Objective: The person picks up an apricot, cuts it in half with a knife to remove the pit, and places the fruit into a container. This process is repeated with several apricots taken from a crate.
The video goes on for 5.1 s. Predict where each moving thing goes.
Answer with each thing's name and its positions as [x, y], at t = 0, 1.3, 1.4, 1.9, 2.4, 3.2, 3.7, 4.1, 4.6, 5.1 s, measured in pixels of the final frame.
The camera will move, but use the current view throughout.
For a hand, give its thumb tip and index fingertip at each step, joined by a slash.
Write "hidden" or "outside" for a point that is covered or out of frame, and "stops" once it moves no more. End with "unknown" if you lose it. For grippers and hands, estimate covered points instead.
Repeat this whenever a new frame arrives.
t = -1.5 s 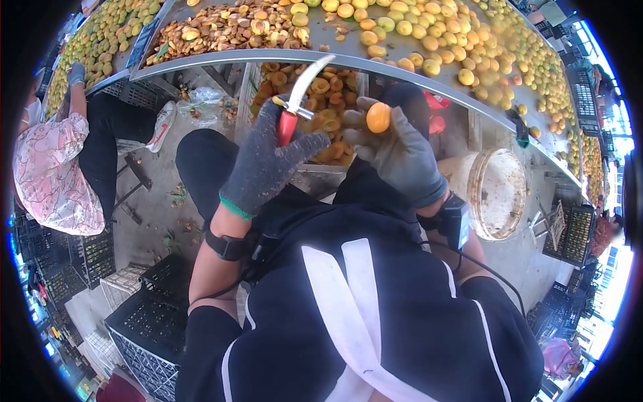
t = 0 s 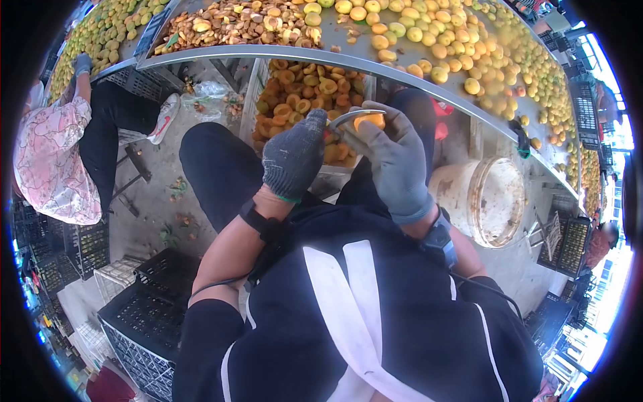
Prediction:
curved knife with red handle: [334, 123] [332, 148] [332, 147] [338, 138] [341, 127] [323, 133] [314, 126] [286, 113] [252, 125] [259, 126]
orange apricot: [369, 123] [376, 139] [378, 137] [372, 130] [361, 117] [378, 120] [339, 163] [334, 139] [334, 55] [301, 25]
left hand: [321, 136]/[322, 114] [339, 157]/[329, 139] [338, 155]/[329, 137] [343, 165]/[330, 146] [348, 150]/[334, 135] [335, 152]/[325, 129] [334, 148]/[327, 128] [316, 131]/[306, 111] [279, 137]/[272, 123] [281, 138]/[275, 130]
right hand: [367, 123]/[365, 106] [366, 155]/[367, 118] [366, 155]/[368, 116] [357, 148]/[364, 115] [364, 125]/[352, 105] [377, 127]/[371, 100] [338, 172]/[338, 148] [339, 137]/[327, 128] [343, 41]/[319, 43] [294, 7]/[292, 28]

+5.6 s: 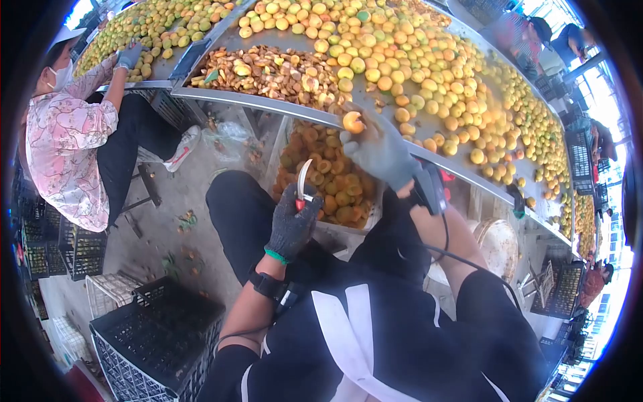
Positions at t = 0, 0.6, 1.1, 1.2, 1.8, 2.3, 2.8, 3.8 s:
curved knife with red handle: [300, 187] [351, 206] [352, 206] [353, 206] [361, 193] [353, 202] [358, 204] [357, 197]
orange apricot: [354, 123] [379, 205] [378, 205] [379, 205] [385, 192] [386, 195] [389, 194] [377, 191]
left hand: [317, 200]/[312, 196] [344, 218]/[345, 200] [335, 214]/[339, 201] [334, 214]/[339, 201] [344, 203]/[348, 187] [338, 212]/[343, 194] [351, 215]/[348, 194] [342, 208]/[346, 194]
right hand: [365, 112]/[349, 113] [380, 213]/[374, 186] [382, 206]/[373, 190] [382, 208]/[373, 191] [386, 193]/[384, 175] [383, 204]/[387, 175] [390, 201]/[389, 179] [381, 202]/[379, 176]

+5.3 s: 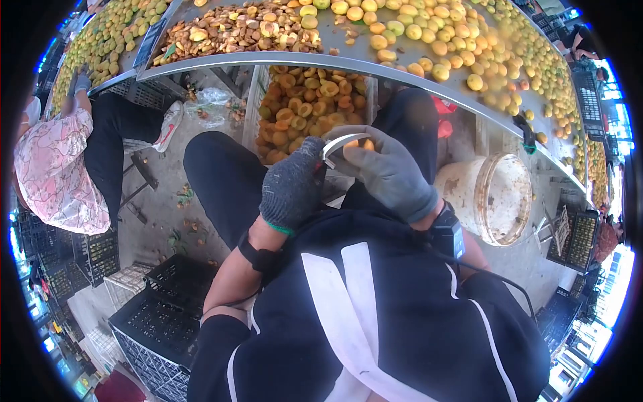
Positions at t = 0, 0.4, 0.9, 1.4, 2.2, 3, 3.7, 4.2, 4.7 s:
curved knife with red handle: [329, 150] [332, 150] [335, 144] [333, 149] [337, 145] [325, 138] [310, 138] [318, 137] [308, 125]
orange apricot: [358, 145] [372, 141] [368, 135] [367, 134] [368, 132] [347, 131] [337, 123] [336, 122] [327, 121]
left hand: [319, 166]/[320, 145] [315, 162]/[319, 143] [324, 161]/[322, 141] [333, 171]/[326, 146] [315, 158]/[318, 134] [301, 152]/[307, 134] [296, 154]/[296, 136] [298, 152]/[302, 136] [297, 149]/[294, 123]
right hand: [346, 153]/[339, 129] [351, 152]/[352, 125] [356, 138]/[354, 123] [357, 141]/[352, 121] [352, 139]/[353, 114] [349, 145]/[336, 116] [339, 145]/[326, 120] [342, 146]/[327, 116] [335, 143]/[318, 114]

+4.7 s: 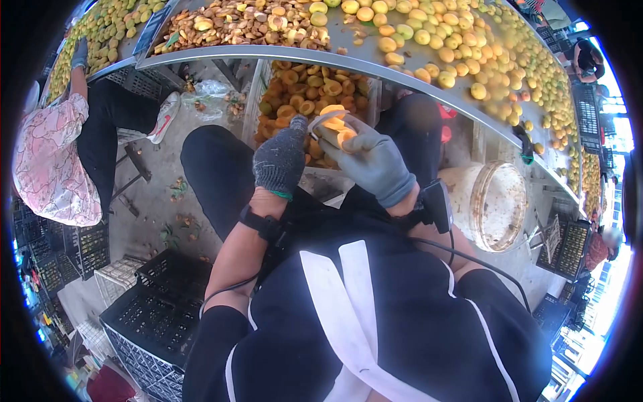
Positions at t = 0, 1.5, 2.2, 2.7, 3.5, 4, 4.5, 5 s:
curved knife with red handle: [313, 125] [319, 134] [316, 128] [319, 127] [323, 108] [323, 104] [337, 96] [339, 116]
yellow apricot: [447, 79] [447, 79] hidden hidden hidden hidden [350, 207] [384, 154]
left hand: [301, 148]/[299, 121] [325, 159]/[317, 149] [316, 169]/[317, 157] [320, 168]/[321, 158] [333, 149]/[333, 141] [352, 149]/[356, 139] [354, 142]/[353, 111] [343, 158]/[348, 152]
right hand: [344, 145]/[328, 115] [332, 130]/[322, 124] [444, 81]/[445, 73] [451, 82]/[450, 83] [337, 208]/[312, 194] [334, 202]/[315, 188] [348, 199]/[328, 193] [382, 144]/[363, 128]

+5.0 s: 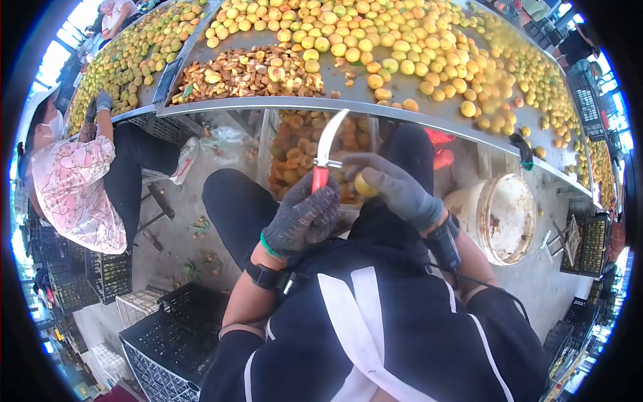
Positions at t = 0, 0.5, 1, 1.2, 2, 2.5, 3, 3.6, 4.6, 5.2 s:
curved knife with red handle: [323, 157] [334, 173] [335, 184] [332, 185] [332, 191] [331, 193] [340, 188] [290, 149] [337, 190] [348, 191]
yellow apricot: [366, 184] [358, 184] [358, 190] [355, 191] [351, 193] [351, 198] [352, 192] [379, 166] [403, 159] [386, 178]
left hand: [328, 190]/[334, 185] [337, 207]/[332, 188] [342, 217]/[336, 196] [339, 218]/[330, 198] [338, 219]/[330, 204] [337, 220]/[331, 207] [335, 208]/[328, 188] [302, 188]/[310, 176] [341, 211]/[343, 206] [347, 215]/[347, 209]
right hand: [363, 176]/[347, 164] [351, 199]/[345, 167] [343, 212]/[347, 177] [343, 217]/[342, 182] [341, 210]/[342, 182] [344, 214]/[342, 186] [343, 210]/[342, 180] [374, 184]/[366, 147] [429, 145]/[379, 139] [366, 207]/[373, 158]

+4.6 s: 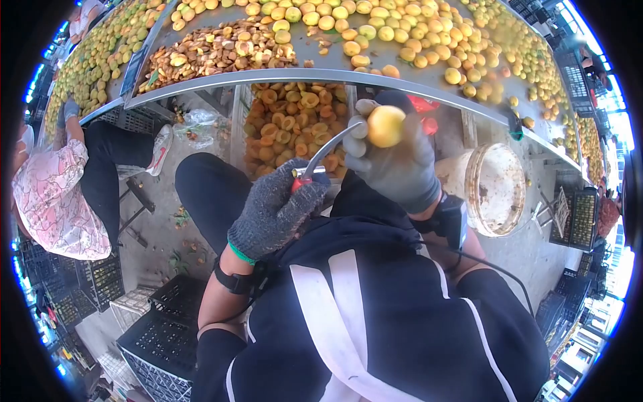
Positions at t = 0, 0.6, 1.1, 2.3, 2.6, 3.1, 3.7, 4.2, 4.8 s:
curved knife with red handle: [312, 165] [325, 165] [328, 178] [324, 147] [326, 141] [312, 137] [320, 129] [321, 126] [315, 138]
yellow apricot: [386, 127] [370, 148] [368, 154] [340, 134] [339, 130] [324, 126] [331, 121] [326, 118] [323, 130]
left hand: [319, 188]/[320, 182] [325, 193]/[325, 186] [332, 199]/[331, 186] [337, 166]/[329, 150] [340, 162]/[335, 147] [330, 158]/[323, 144] [322, 148]/[309, 127] [320, 148]/[308, 126] [300, 152]/[296, 138]
right hand: [417, 108]/[358, 104] [347, 183]/[351, 126] [345, 192]/[347, 137] [334, 140]/[324, 112] [330, 138]/[317, 114] [333, 131]/[306, 103] [322, 137]/[309, 104] [340, 115]/[311, 103] [331, 116]/[304, 115]

